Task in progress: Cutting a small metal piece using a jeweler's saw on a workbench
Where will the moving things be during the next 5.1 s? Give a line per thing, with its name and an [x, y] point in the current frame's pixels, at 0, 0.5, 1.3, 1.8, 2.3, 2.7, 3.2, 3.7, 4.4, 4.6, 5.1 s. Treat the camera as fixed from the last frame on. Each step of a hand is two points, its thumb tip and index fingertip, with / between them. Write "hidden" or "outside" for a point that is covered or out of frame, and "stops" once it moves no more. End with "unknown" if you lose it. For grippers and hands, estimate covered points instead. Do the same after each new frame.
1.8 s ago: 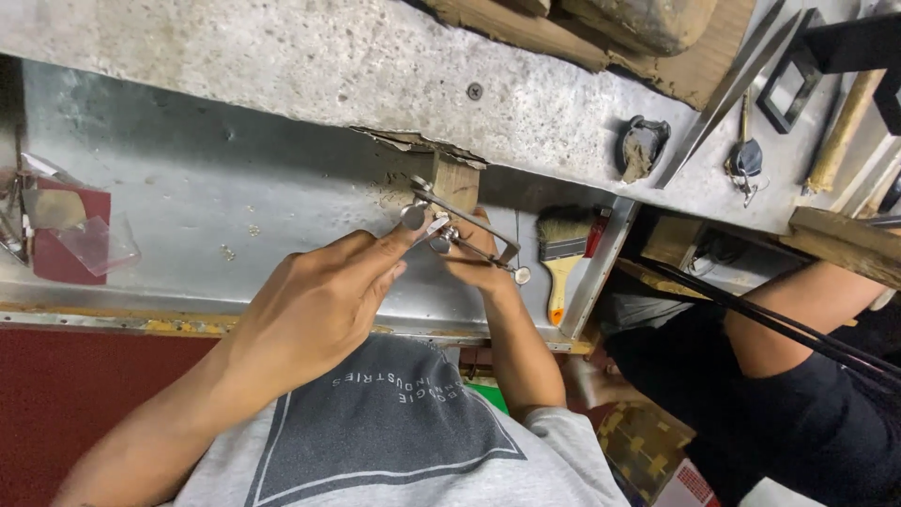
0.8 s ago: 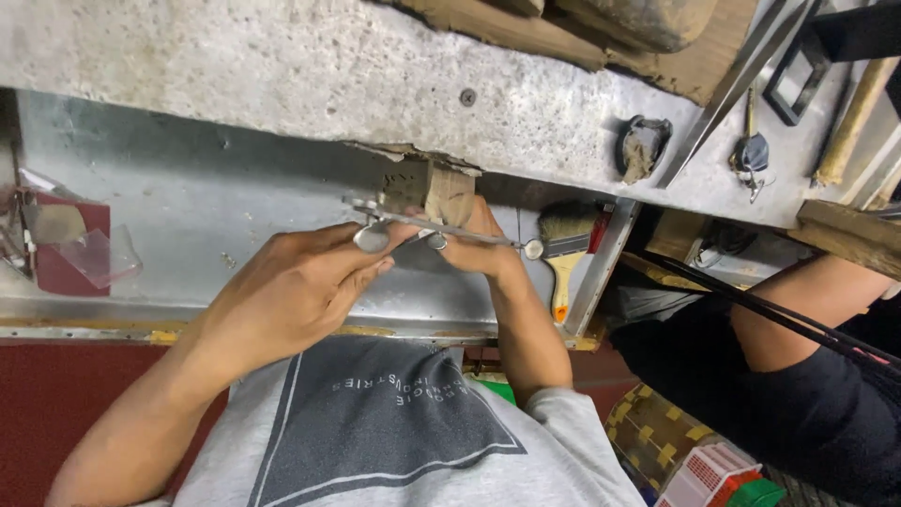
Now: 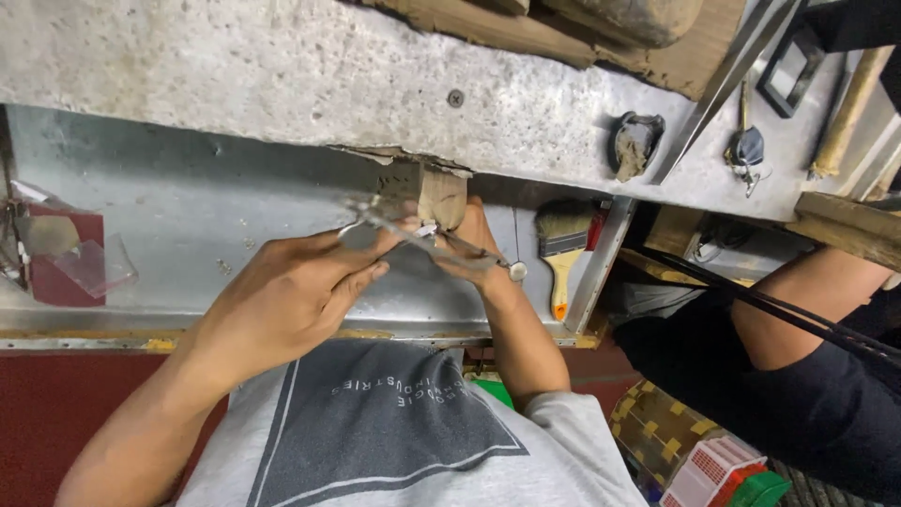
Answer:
jeweler's saw: [439, 245] [451, 250] [447, 253] [451, 259] [481, 253] [518, 215] [512, 213] [513, 216] [512, 218] [511, 218] [501, 225]
dark-handled pliers with small metal piece: [400, 244] [402, 242] [398, 244] [395, 248] [356, 267] [416, 233] [426, 222] [437, 221] stops
left hand: [377, 276]/[400, 240] [376, 275]/[409, 221] [375, 277]/[411, 219] [382, 278]/[413, 222] [347, 293]/[375, 236] [405, 261]/[449, 210] [415, 250]/[457, 204] [412, 248]/[468, 202] [412, 246]/[470, 199] [416, 249]/[467, 207] [413, 250]/[459, 201]
right hand: [424, 229]/[422, 224] [430, 235]/[441, 250] [437, 237]/[456, 256] [439, 235]/[449, 250] [416, 253]/[451, 267] [437, 241]/[473, 252] [437, 241]/[475, 254] [439, 238]/[471, 252] [437, 239]/[469, 254] [437, 238]/[443, 244] [444, 242]/[466, 261]

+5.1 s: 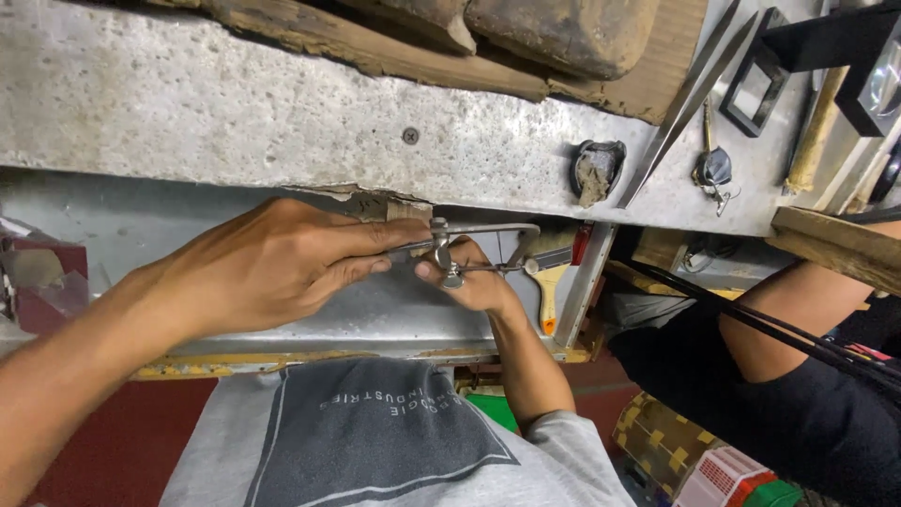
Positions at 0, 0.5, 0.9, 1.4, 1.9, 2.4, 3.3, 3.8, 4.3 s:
jeweler's saw: [476, 245] [478, 249] [475, 247] [464, 264] [460, 263] [463, 276] [450, 266] [440, 270] [456, 270]
left hand: [377, 278]/[421, 229] [384, 277]/[423, 238] [376, 278]/[414, 235] [369, 277]/[403, 242] [380, 278]/[413, 237] [370, 284]/[423, 224] [382, 273]/[394, 266] [384, 270]/[389, 266] [386, 272]/[400, 264]
right hand: [418, 264]/[443, 282] [422, 258]/[412, 263] [427, 249]/[425, 264] [425, 263]/[401, 245] [432, 254]/[439, 264] [439, 250]/[438, 272] [428, 230]/[432, 249] [431, 223]/[441, 250] [441, 241]/[440, 258]

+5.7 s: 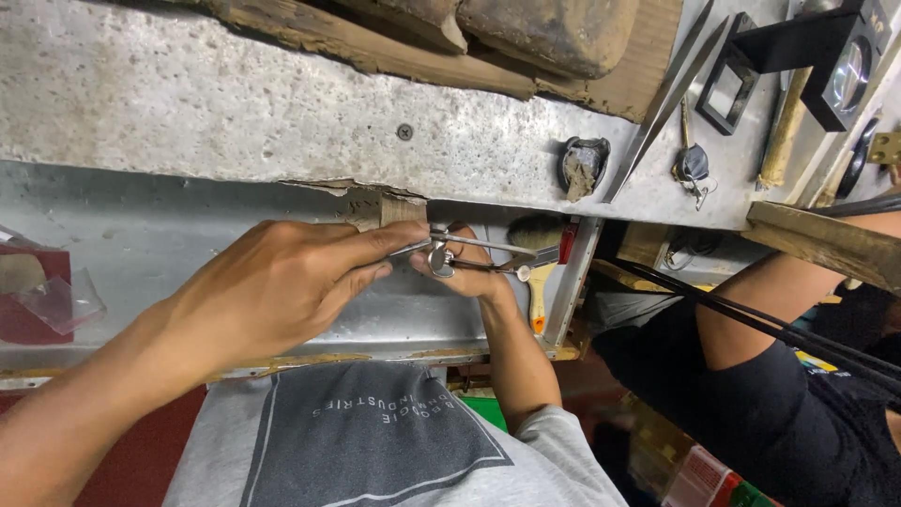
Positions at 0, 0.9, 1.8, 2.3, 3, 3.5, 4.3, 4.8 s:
jeweler's saw: [481, 251] [465, 270] [447, 272] [437, 264] [418, 267] [428, 266] [391, 269] [430, 255]
left hand: [378, 280]/[423, 230] [368, 288]/[416, 243] [373, 283]/[392, 256] [380, 276]/[398, 255] [370, 279]/[391, 264] [381, 274]/[377, 280] [369, 276]/[435, 230] [390, 286]/[411, 244]
right hand: [413, 256]/[433, 269] [426, 259]/[435, 279] [415, 249]/[423, 260] [422, 243]/[428, 259] [426, 239]/[440, 256] [423, 227]/[445, 260] [425, 239]/[438, 252] [420, 245]/[418, 254]

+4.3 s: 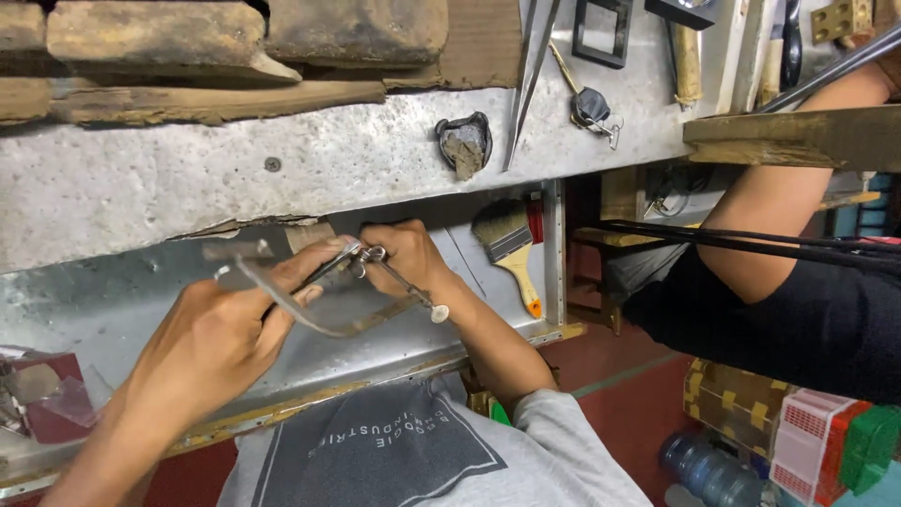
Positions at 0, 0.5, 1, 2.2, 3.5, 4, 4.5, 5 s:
jeweler's saw: [345, 292] [371, 268] [314, 276] [430, 251] [420, 271] [425, 281] [411, 286] [401, 286]
dark-handled pliers with small metal piece: [317, 275] [315, 278] [280, 276] [299, 285] [326, 279] [331, 275] stops
left hand: [296, 302]/[339, 242] [312, 305]/[325, 262] [288, 282]/[295, 236] [309, 303]/[339, 239] [316, 313]/[332, 268] [321, 309]/[339, 256] [317, 304]/[338, 271] [318, 304]/[337, 267]
right hand: [370, 255]/[385, 263] [355, 262]/[363, 270] [339, 250]/[351, 262] [350, 270]/[357, 279] [378, 274]/[386, 282] [396, 272]/[413, 288] [394, 264]/[411, 282] [380, 255]/[401, 271]

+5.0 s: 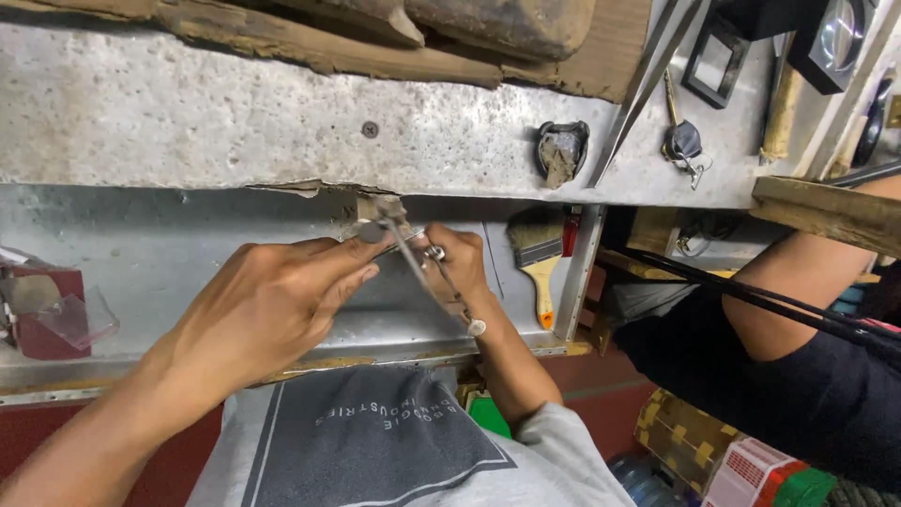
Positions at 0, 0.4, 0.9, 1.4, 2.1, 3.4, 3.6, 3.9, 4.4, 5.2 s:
dark-handled pliers with small metal piece: [383, 252] [383, 251] [391, 245] [383, 252] [317, 295] [322, 295] [326, 292] [334, 287] [345, 277] [346, 273]
left hand: [359, 282]/[386, 247] [361, 283]/[389, 243] [354, 285]/[402, 228] [360, 281]/[395, 229] [307, 317]/[331, 263] [308, 319]/[336, 268] [311, 318]/[338, 263] [323, 319]/[340, 262] [319, 316]/[349, 260] [320, 314]/[347, 256]
right hand: [414, 236]/[431, 256] [414, 248]/[429, 258] [409, 235]/[428, 252] [414, 228]/[424, 251] [390, 257]/[417, 285] [389, 262]/[428, 282] [391, 261]/[433, 278] [394, 265]/[411, 280] [397, 261]/[409, 275] [406, 257]/[395, 268]

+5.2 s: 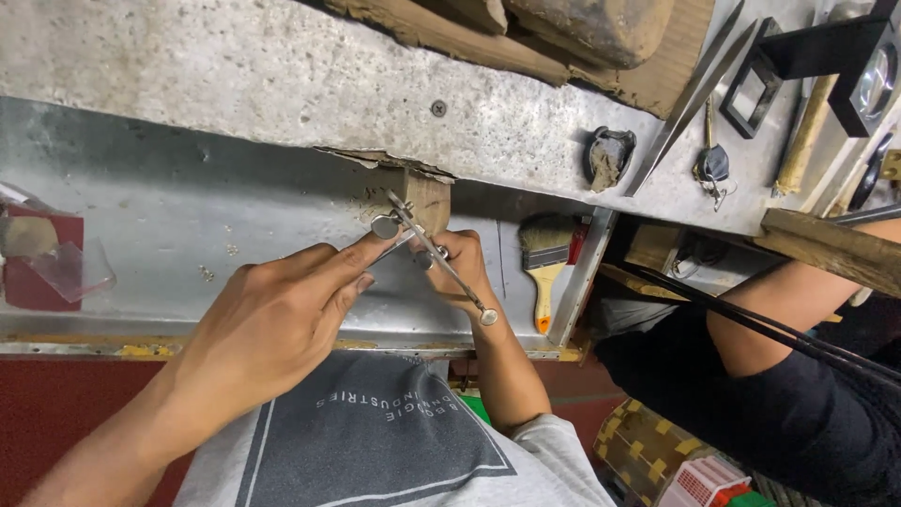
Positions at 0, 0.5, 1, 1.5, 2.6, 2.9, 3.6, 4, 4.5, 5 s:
jeweler's saw: [439, 258] [438, 259] [441, 275] [438, 276] [416, 280] [432, 276] [425, 270] [440, 263] stops
right hand: [424, 247]/[412, 257] [423, 256]/[439, 268] [419, 251]/[427, 280] [426, 259]/[426, 280] [417, 243]/[428, 263] [419, 249]/[437, 274] [427, 245]/[437, 267] [416, 241]/[441, 276] [419, 251]/[433, 272] [423, 244]/[435, 272]

